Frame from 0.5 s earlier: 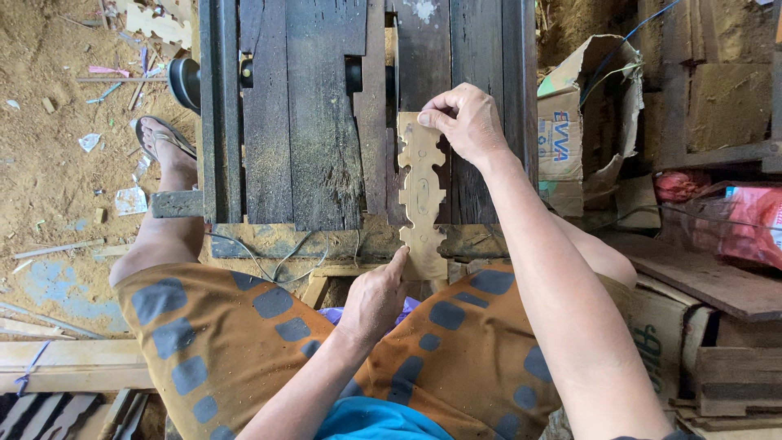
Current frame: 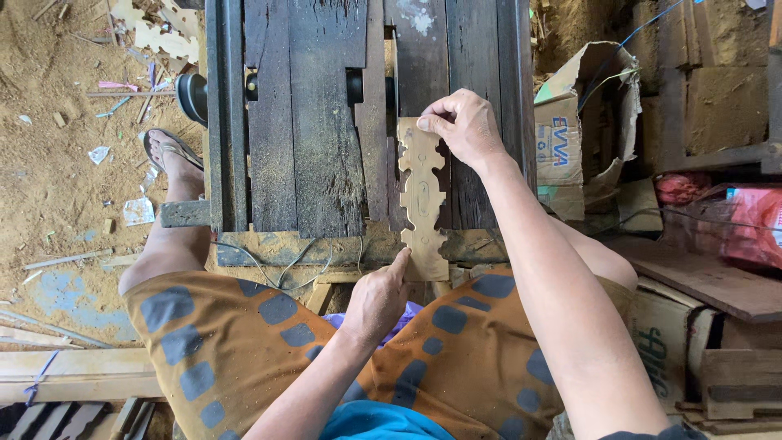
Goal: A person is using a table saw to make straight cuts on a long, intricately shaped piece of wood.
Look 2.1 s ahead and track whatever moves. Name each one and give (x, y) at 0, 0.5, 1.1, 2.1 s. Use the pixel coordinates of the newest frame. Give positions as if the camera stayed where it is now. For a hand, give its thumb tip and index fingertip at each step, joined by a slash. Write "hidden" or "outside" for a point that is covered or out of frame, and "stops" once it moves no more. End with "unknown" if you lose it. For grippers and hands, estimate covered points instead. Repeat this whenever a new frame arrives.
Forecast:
long carved wooden piece: (423, 199) (423, 195) (422, 190) (430, 221)
left hand: (405, 285)/(408, 252) (405, 281)/(408, 248) (404, 279)/(407, 242) (379, 308)/(389, 279)
right hand: (421, 120)/(424, 116) (419, 115)/(425, 111) (417, 113)/(423, 110) (475, 164)/(475, 151)

